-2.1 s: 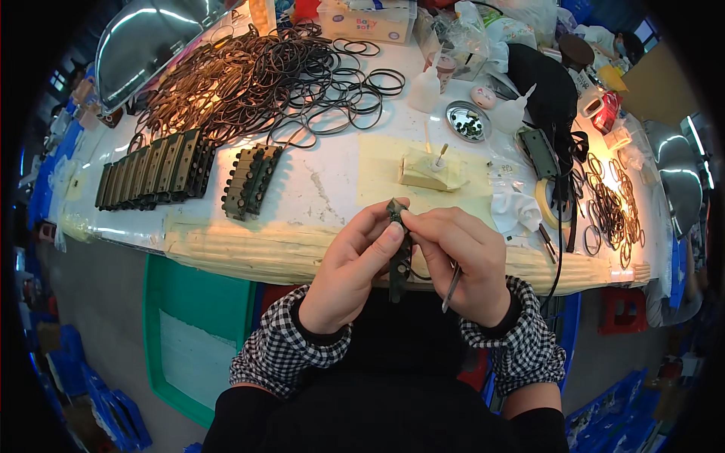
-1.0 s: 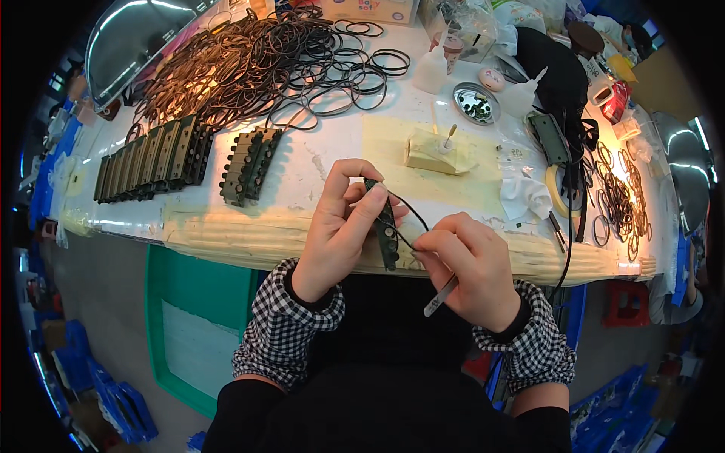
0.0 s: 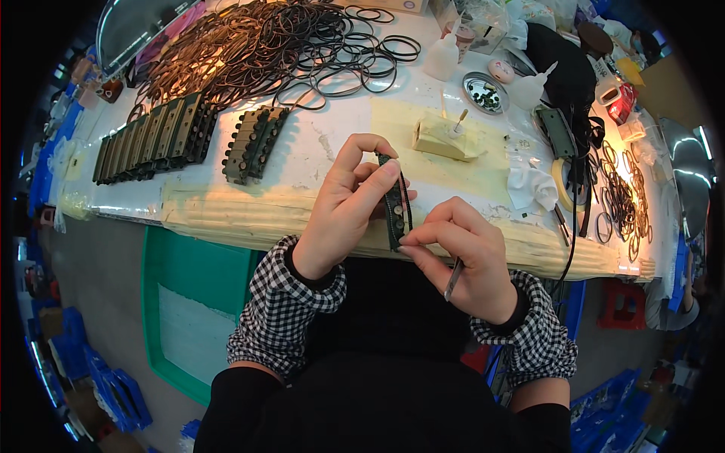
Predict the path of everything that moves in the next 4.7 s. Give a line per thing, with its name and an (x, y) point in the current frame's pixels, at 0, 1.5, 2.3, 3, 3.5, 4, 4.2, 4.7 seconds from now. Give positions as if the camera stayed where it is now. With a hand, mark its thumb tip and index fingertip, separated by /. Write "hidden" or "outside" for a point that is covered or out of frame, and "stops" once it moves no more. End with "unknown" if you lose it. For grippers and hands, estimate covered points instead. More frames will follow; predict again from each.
dark green model tank chassis: (392, 203) (393, 204) (392, 204) (392, 203) (398, 213) (402, 237) (405, 249) (395, 226)
black rubber track loop: (406, 203) (401, 205) (401, 205) (401, 204) (406, 214) (410, 243) (411, 256) hidden
metal tweezers: (455, 274) (467, 247) (442, 247) (455, 245) (493, 221) (485, 210) (493, 215) (532, 234)
left hand: (390, 167)/(392, 153) (393, 167)/(394, 153) (384, 168)/(385, 150) (384, 169)/(384, 147) (398, 191)/(403, 149) (408, 211)/(415, 178) (412, 222)/(424, 208) (414, 230)/(410, 209)
right hand: (411, 254)/(416, 240) (417, 242)/(422, 240) (403, 249)/(408, 262) (406, 255)/(415, 241) (439, 218)/(435, 212) (433, 207)/(425, 183) (439, 230)/(432, 205) (521, 192)/(469, 196)

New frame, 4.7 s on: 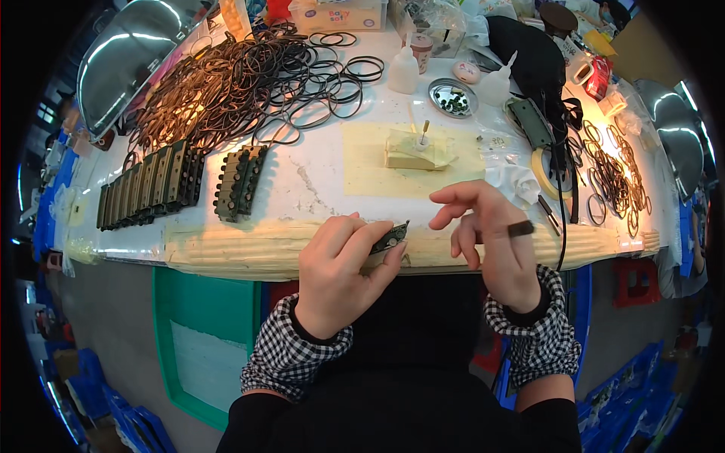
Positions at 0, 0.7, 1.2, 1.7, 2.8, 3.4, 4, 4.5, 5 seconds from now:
dark green model tank chassis: (376, 243) (398, 240) (400, 242) (400, 241) (401, 242) (374, 247) (382, 255) (380, 254) (379, 161)
metal tweezers: (507, 232) (479, 259) (472, 256) (485, 225) (479, 239) (463, 231) (450, 242) (455, 243) (468, 143)
left hand: (395, 246)/(387, 226) (404, 246)/(392, 230) (405, 246)/(395, 230) (404, 244)/(396, 229) (403, 247)/(397, 231) (392, 252)/(391, 227) (392, 260)/(393, 237) (394, 265)/(396, 242) (387, 170)/(383, 147)
right hand: (488, 193)/(441, 205) (442, 260)/(446, 237) (438, 257)/(437, 237) (451, 226)/(440, 223) (434, 252)/(427, 242) (437, 231)/(434, 218) (420, 252)/(433, 246) (424, 259)/(433, 252) (442, 127)/(445, 114)

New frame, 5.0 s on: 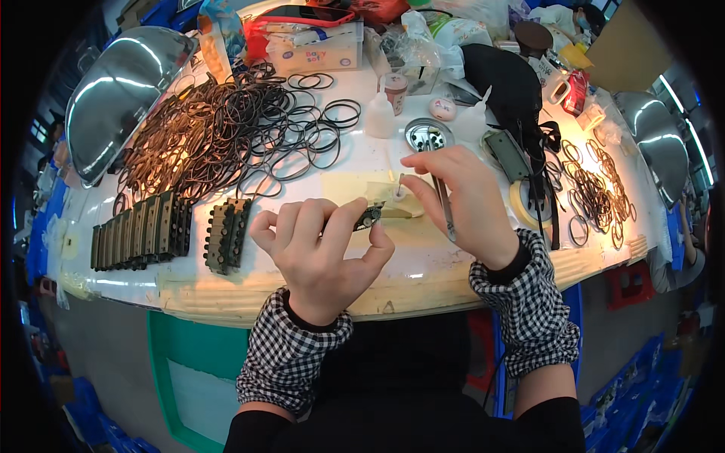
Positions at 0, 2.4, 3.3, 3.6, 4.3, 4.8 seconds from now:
metal tweezers: (442, 193) (452, 207) (457, 199) (436, 200) (451, 219) (450, 212)
thin glue applicator needle: (401, 181) (400, 201) (413, 177) (398, 181) stops
right hand: (416, 178)/(418, 165) (414, 189)/(410, 189) (423, 174)/(428, 172) (408, 188)/(414, 162) (403, 231)/(401, 212) (403, 226)/(402, 208)

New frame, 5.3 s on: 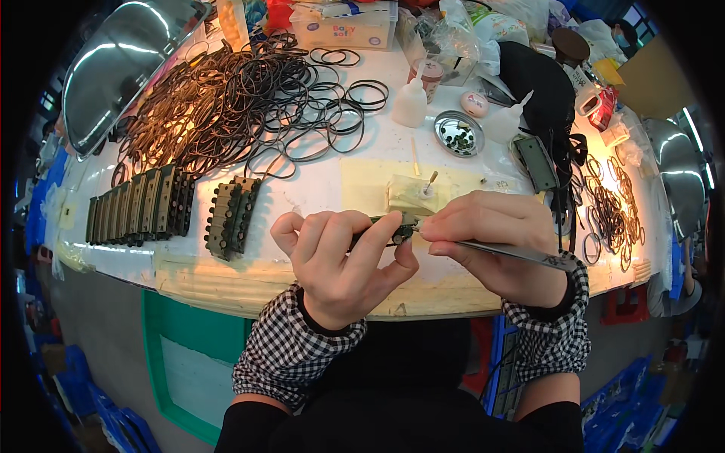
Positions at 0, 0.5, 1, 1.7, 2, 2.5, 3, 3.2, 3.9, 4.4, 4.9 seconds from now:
dark green model tank chassis: (381, 230) (363, 225) (381, 259) (399, 271) (399, 272) (382, 252) (365, 248) (363, 253) (354, 269) (351, 277) (374, 239)
metal tweezers: (494, 247) (541, 209) (474, 212) (496, 255) (495, 255) (504, 220) (477, 230) (455, 257) (446, 263) (448, 264) (499, 228)
thin glue applicator needle: (432, 179) (432, 179) (436, 180) (428, 238) (427, 238) (458, 179) (445, 190) (440, 194) stops
left hand: (400, 242)/(392, 215) (377, 234)/(371, 209) (353, 235)/(377, 233) (375, 245)/(394, 247) (375, 243)/(392, 250) (376, 254)/(378, 233) (380, 258)/(369, 231) (382, 260)/(372, 233) (369, 279)/(367, 257) (367, 283)/(368, 262) (350, 266)/(299, 196)
right hand: (436, 248)/(437, 233) (484, 194)/(485, 183) (444, 183)/(454, 172) (436, 229)/(447, 224) (435, 229)/(447, 224) (472, 175)/(478, 174) (439, 202)/(442, 176) (416, 257)/(412, 230) (399, 267)/(399, 250) (392, 279)/(395, 262) (444, 242)/(440, 232)

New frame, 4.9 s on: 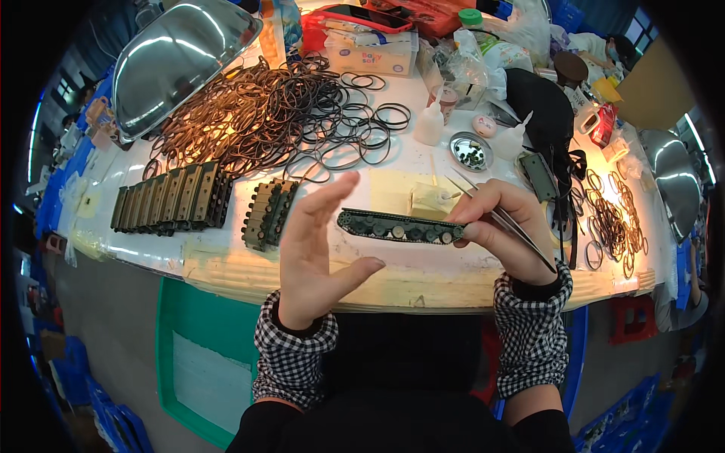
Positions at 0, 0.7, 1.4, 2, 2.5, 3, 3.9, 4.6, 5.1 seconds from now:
dark green model tank chassis: (401, 228) (389, 223) (395, 261) (409, 264) (415, 242) (417, 237) (419, 241) (418, 240) (423, 249)
black rubber track loop: (402, 217) (409, 239) (414, 259) (428, 265) hidden hidden hidden hidden (442, 250)
metal tweezers: (502, 219) (456, 246) (478, 258) (478, 253) (478, 252) (478, 255) (479, 256) (477, 264) (492, 243)
left hand: (380, 249)/(344, 188) (380, 233)/(386, 217) (391, 252)/(392, 221) (388, 237)/(402, 215) (399, 254)/(382, 251) (396, 249)/(383, 250) (397, 247)/(385, 236) (393, 240)/(387, 229) (402, 261)/(403, 226)
right hand: (458, 230)/(455, 222) (412, 237)/(424, 210) (439, 229)/(425, 220) (430, 230)/(421, 228) (438, 223)/(434, 216) (439, 227)/(439, 215) (440, 232)/(442, 216) (434, 236)/(441, 221) (450, 218)/(437, 215)

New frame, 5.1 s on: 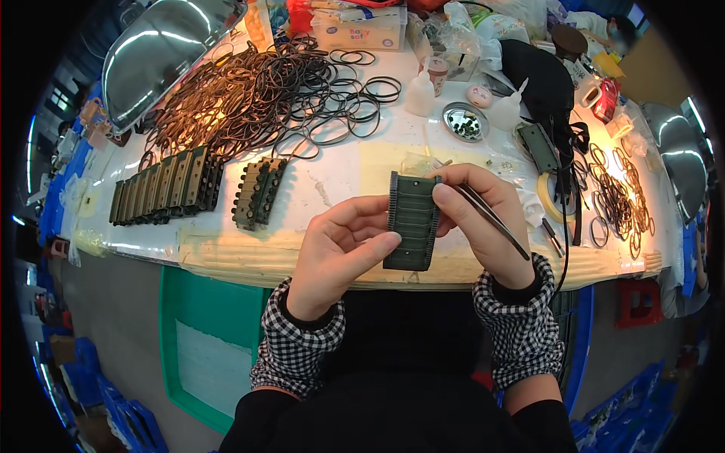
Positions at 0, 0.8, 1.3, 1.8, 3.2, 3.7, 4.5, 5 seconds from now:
dark green model tank chassis: (412, 221) (397, 214) (396, 208) (388, 205) (161, 208) (123, 197) (126, 197) hidden
black rubber track loop: (433, 222) (417, 208) hidden hidden hidden hidden hidden hidden
metal tweezers: (487, 213) (471, 215) (467, 235) (456, 229) (402, 273) (397, 278) stops
left hand: (391, 234)/(392, 198) (375, 220)/(383, 194) (382, 225)/(384, 192) (369, 226)/(381, 205) (172, 197)/(160, 179) (127, 195)/(116, 183) (127, 190)/(123, 183) (144, 176)/(138, 180)
right hand: (440, 187)/(427, 185) (420, 216)/(415, 180) (412, 222)/(417, 194) (408, 227)/(413, 201) (378, 272)/(366, 253) (378, 274)/(368, 262) (376, 274)/(368, 261) (372, 284)/(368, 261)

